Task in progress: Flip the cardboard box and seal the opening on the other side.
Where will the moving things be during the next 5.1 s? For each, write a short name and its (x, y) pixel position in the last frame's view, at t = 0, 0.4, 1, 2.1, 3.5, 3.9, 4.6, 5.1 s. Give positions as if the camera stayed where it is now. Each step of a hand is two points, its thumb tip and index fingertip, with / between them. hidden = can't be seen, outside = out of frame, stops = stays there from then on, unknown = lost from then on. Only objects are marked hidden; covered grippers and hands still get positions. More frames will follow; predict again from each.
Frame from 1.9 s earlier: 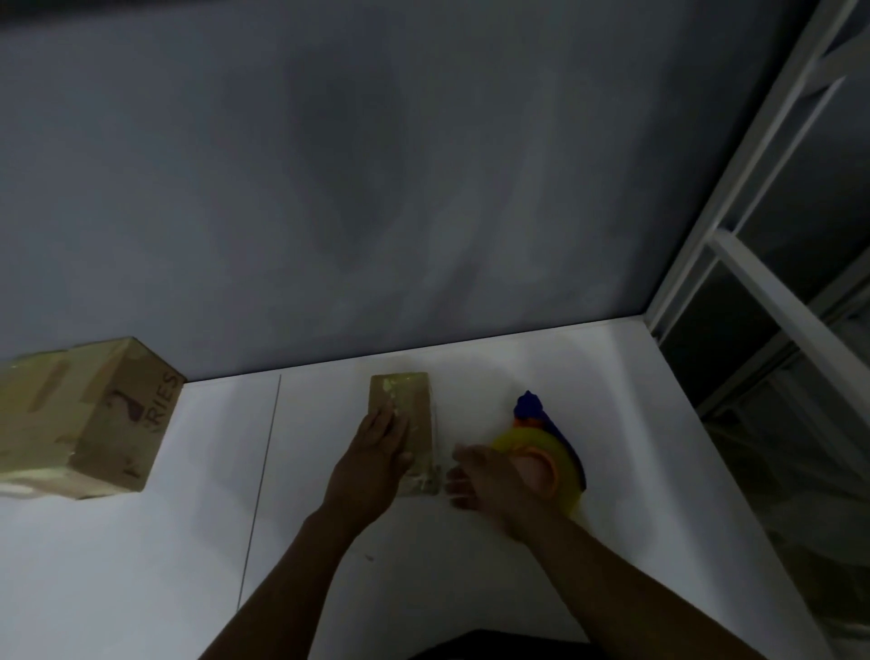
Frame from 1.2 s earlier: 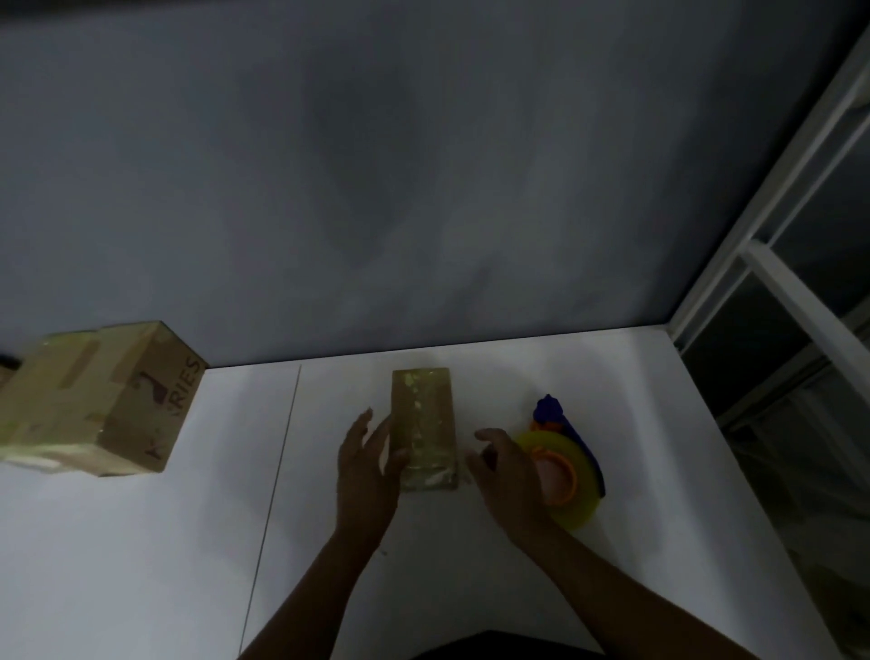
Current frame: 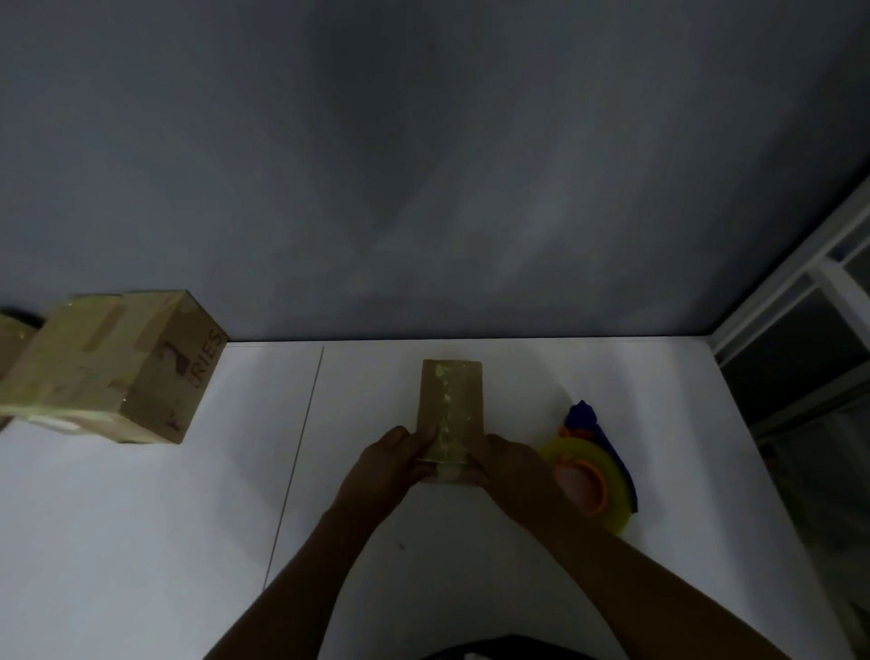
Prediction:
small taped cardboard box: (450, 419) (451, 421) (463, 435) (459, 420) stops
blue and orange tape dispenser with yellow roll: (587, 472) (587, 472) (587, 472) (583, 471) (538, 446) (525, 443) (540, 435) (530, 439)
left hand: (434, 467)/(433, 431) (445, 470)/(435, 421) (444, 471)/(438, 425) (467, 460)/(458, 422) (476, 376)/(473, 386) (469, 370)/(463, 372) (407, 386)/(425, 388) (424, 437)/(423, 444)
right hand: (462, 468)/(462, 442) (463, 469)/(467, 429) (468, 469)/(471, 481) (551, 446)/(552, 417) (542, 462)/(559, 383) (525, 482)/(540, 388) (555, 489)/(553, 386) (558, 461)/(520, 396)

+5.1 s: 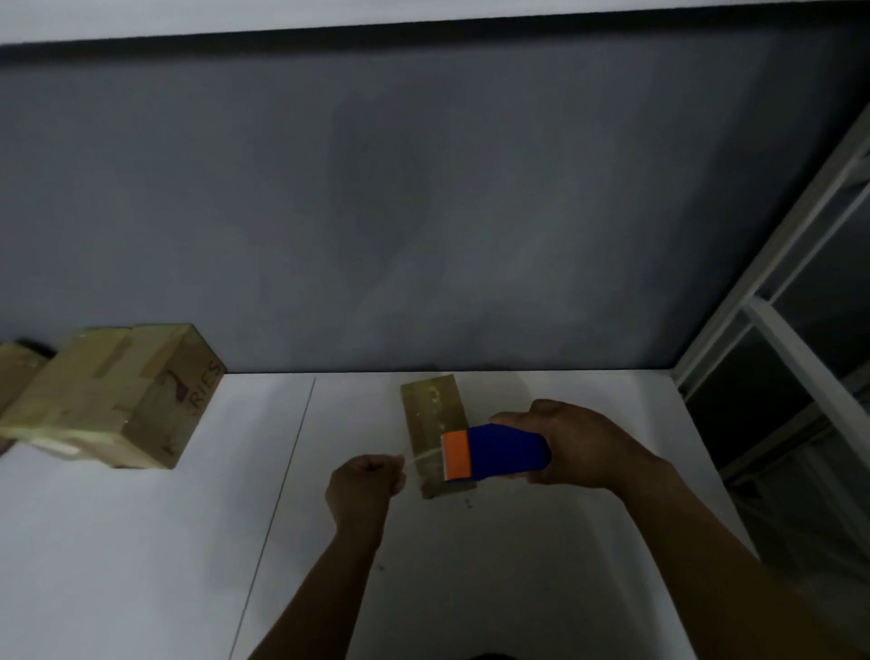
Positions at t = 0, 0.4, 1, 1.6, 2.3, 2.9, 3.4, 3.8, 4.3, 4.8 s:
small taped cardboard box: (436, 434) (436, 434) (415, 429) (411, 426) (410, 424) (430, 419) stops
blue and orange tape dispenser with yellow roll: (496, 455) (501, 452) (474, 460) (457, 466) (497, 468) (493, 482) (511, 482) (516, 485) (484, 482) (516, 467)
left hand: (402, 455)/(401, 461) (408, 461)/(414, 463) (387, 455)/(356, 440) (389, 443)/(384, 429) (380, 435)/(376, 422) (441, 442)/(419, 405) (440, 446)/(421, 410) (439, 453)/(417, 423) (441, 447)/(419, 417) (440, 445)/(421, 414)
right hand: (522, 475)/(487, 415) (526, 467)/(493, 413) (486, 483)/(470, 419) (470, 494)/(462, 421) (508, 506)/(493, 431) (502, 511)/(488, 448) (524, 522)/(515, 451) (526, 518)/(516, 452) (490, 496)/(477, 446) (512, 509)/(514, 456)

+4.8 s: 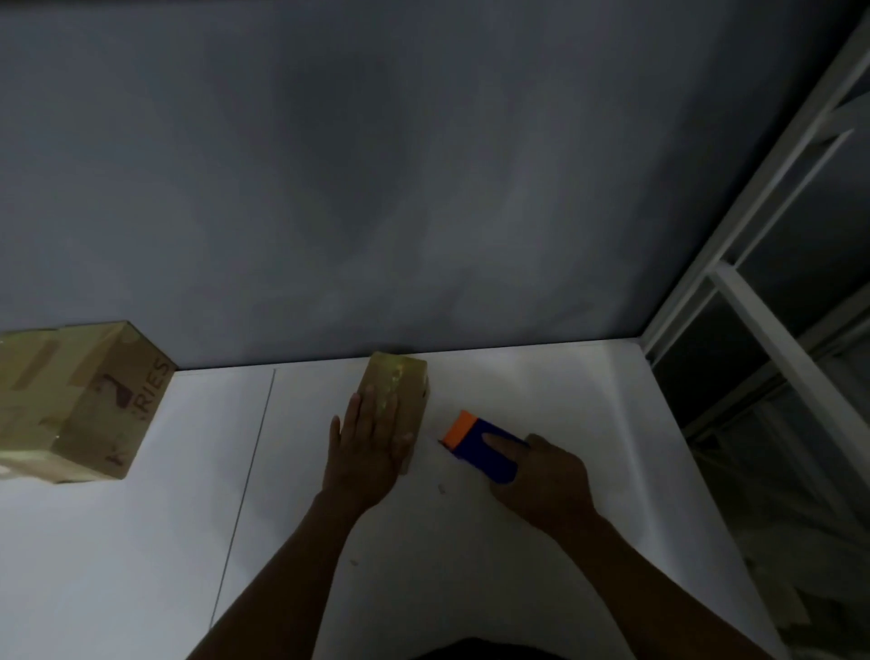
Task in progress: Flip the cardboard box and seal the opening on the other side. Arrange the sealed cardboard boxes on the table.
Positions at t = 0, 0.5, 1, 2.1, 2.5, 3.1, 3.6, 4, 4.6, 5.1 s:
small taped cardboard box: (393, 411) (398, 412) (397, 425) (394, 430) (390, 423) (391, 417) (395, 418) (398, 426) (168, 574) outside
blue and orange tape dispenser with yellow roll: (487, 450) (518, 464) (529, 460) stops
left hand: (407, 436)/(387, 403) (412, 437)/(390, 402) (395, 447)/(389, 430) (360, 457)/(342, 440) (376, 465)/(360, 436) (390, 462)/(373, 425) (354, 462)/(370, 422) (379, 453)/(378, 439) (148, 613)/(167, 579) outside
right hand: (483, 495)/(484, 441) (534, 446)/(546, 428) (494, 437)/(490, 435) (430, 454)/(442, 423) (415, 453)/(418, 426) (394, 459)/(409, 438) (437, 451)/(420, 418) (421, 445)/(419, 429) (201, 591)/(183, 577) outside

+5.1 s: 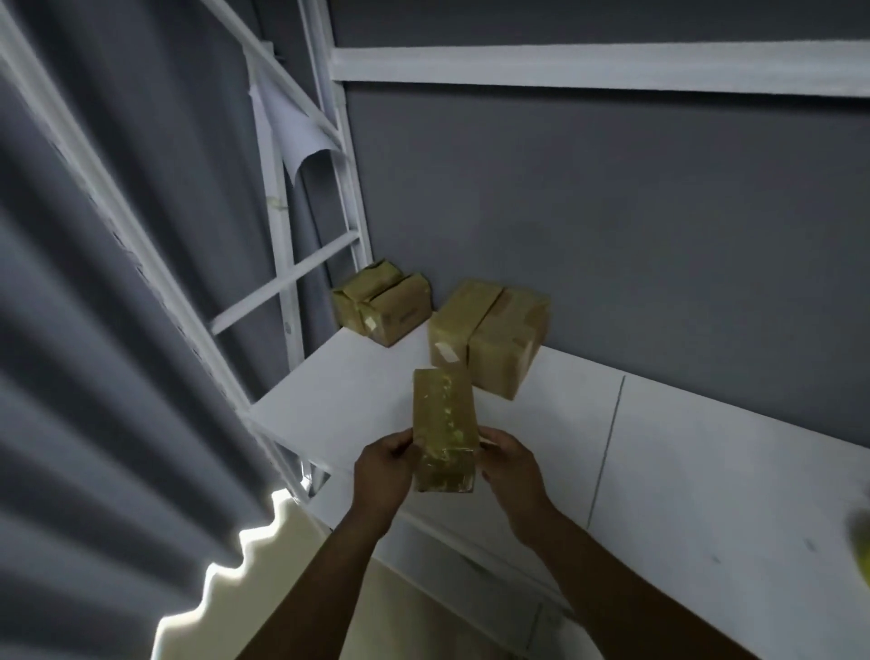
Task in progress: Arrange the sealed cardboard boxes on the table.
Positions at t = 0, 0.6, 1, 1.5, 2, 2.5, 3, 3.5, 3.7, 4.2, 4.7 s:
small taped cardboard box: (444, 429) (378, 362) (397, 349) (401, 353) (415, 353) (391, 338) (392, 346) (403, 342) (413, 323) (413, 304) (412, 307)
small cardboard box with open seam: (397, 309) (397, 309) (397, 309) (410, 301) (396, 314) (349, 340) (353, 333) (350, 330) (351, 330) (353, 337) (376, 369)
small cardboard box with loose flaps: (362, 294) (362, 294) (362, 294) (362, 294) (362, 294) (331, 294) hidden hidden hidden hidden hidden
left hand: (419, 440)/(430, 428) (354, 363)/(360, 357) (372, 328)/(374, 340) (399, 307)/(400, 285) (384, 321)/(384, 297) (343, 337)/(336, 320) (341, 341)/(332, 309) (342, 338)/(328, 308) (340, 337)/(328, 306) (338, 347)/(327, 312) (341, 371)/(337, 335)
right hand: (473, 442)/(464, 430) (384, 355)/(389, 357) (394, 355)/(404, 341) (380, 366)/(391, 344) (391, 375)/(402, 351) (383, 344)/(385, 327) (363, 357)/(377, 338) (374, 345)/(388, 334) (381, 326)/(398, 307) (369, 311)/(382, 305) (391, 325)/(402, 336)

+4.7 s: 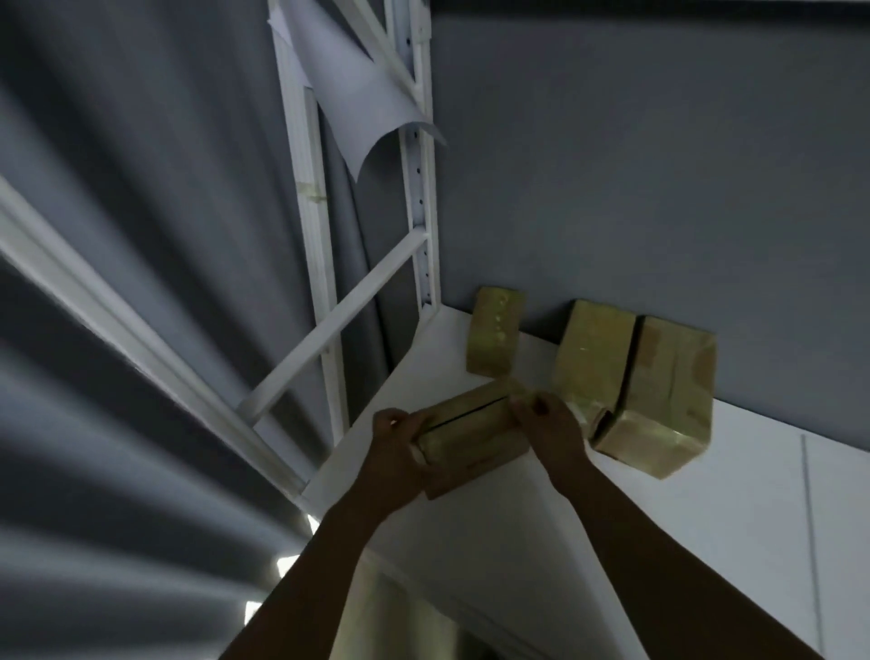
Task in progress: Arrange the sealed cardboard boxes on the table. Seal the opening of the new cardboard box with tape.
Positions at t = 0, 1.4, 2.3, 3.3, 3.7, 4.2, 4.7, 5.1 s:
small cardboard box with open seam: (472, 437) outside outside outside outside outside stops
left hand: (448, 475)/(434, 414) outside outside outside outside outside outside outside
right hand: (513, 399)/(522, 407) outside outside outside outside outside outside outside

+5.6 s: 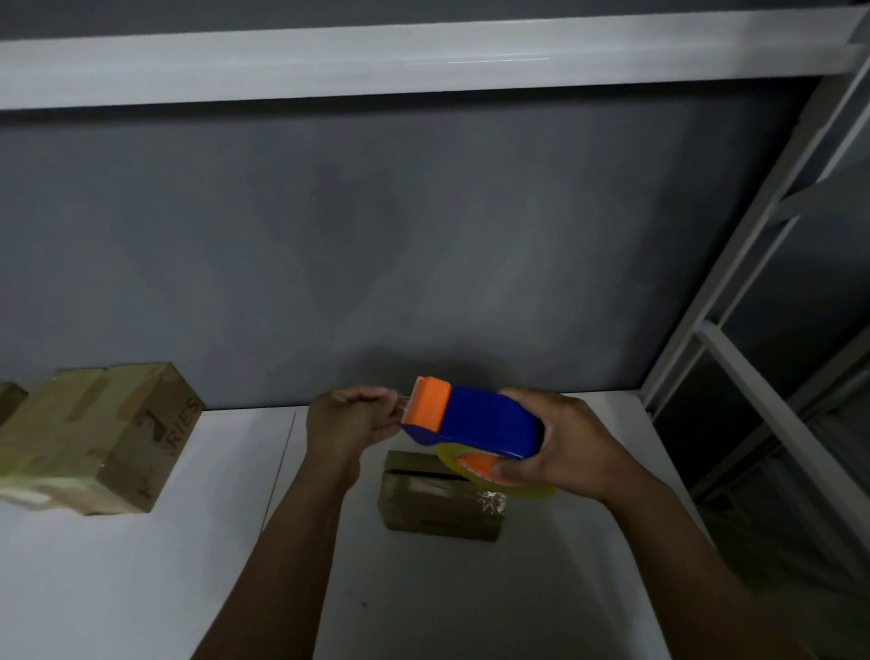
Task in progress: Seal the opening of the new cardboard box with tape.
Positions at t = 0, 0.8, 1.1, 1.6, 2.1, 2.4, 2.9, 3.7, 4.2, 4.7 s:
blue and orange tape dispenser with yellow roll: (476, 433) (451, 459) (436, 461) (427, 460) (424, 461) (437, 459) (452, 466) (475, 490) (486, 502) (480, 506)
small cardboard box with open seam: (443, 495) (443, 495) (443, 495) (443, 495) (439, 509) (438, 505) (442, 508) (413, 515) (411, 513) (409, 509)
left hand: (394, 398)/(393, 394) (352, 446)/(348, 446) (358, 457)/(353, 455) (369, 474)/(369, 474) (376, 477)/(382, 463) (405, 501)/(379, 439) (413, 525)/(410, 452) (381, 539)/(387, 468) (381, 522)/(370, 454) (401, 488)/(409, 452)
right hand: (486, 474)/(481, 399) (459, 483)/(448, 419) (444, 488)/(434, 416) (444, 486)/(437, 427) (432, 476)/(435, 426) (448, 482)/(445, 423) (468, 486)/(455, 425) (492, 510)/(475, 445) (495, 523)/(483, 460) (482, 531)/(473, 461)

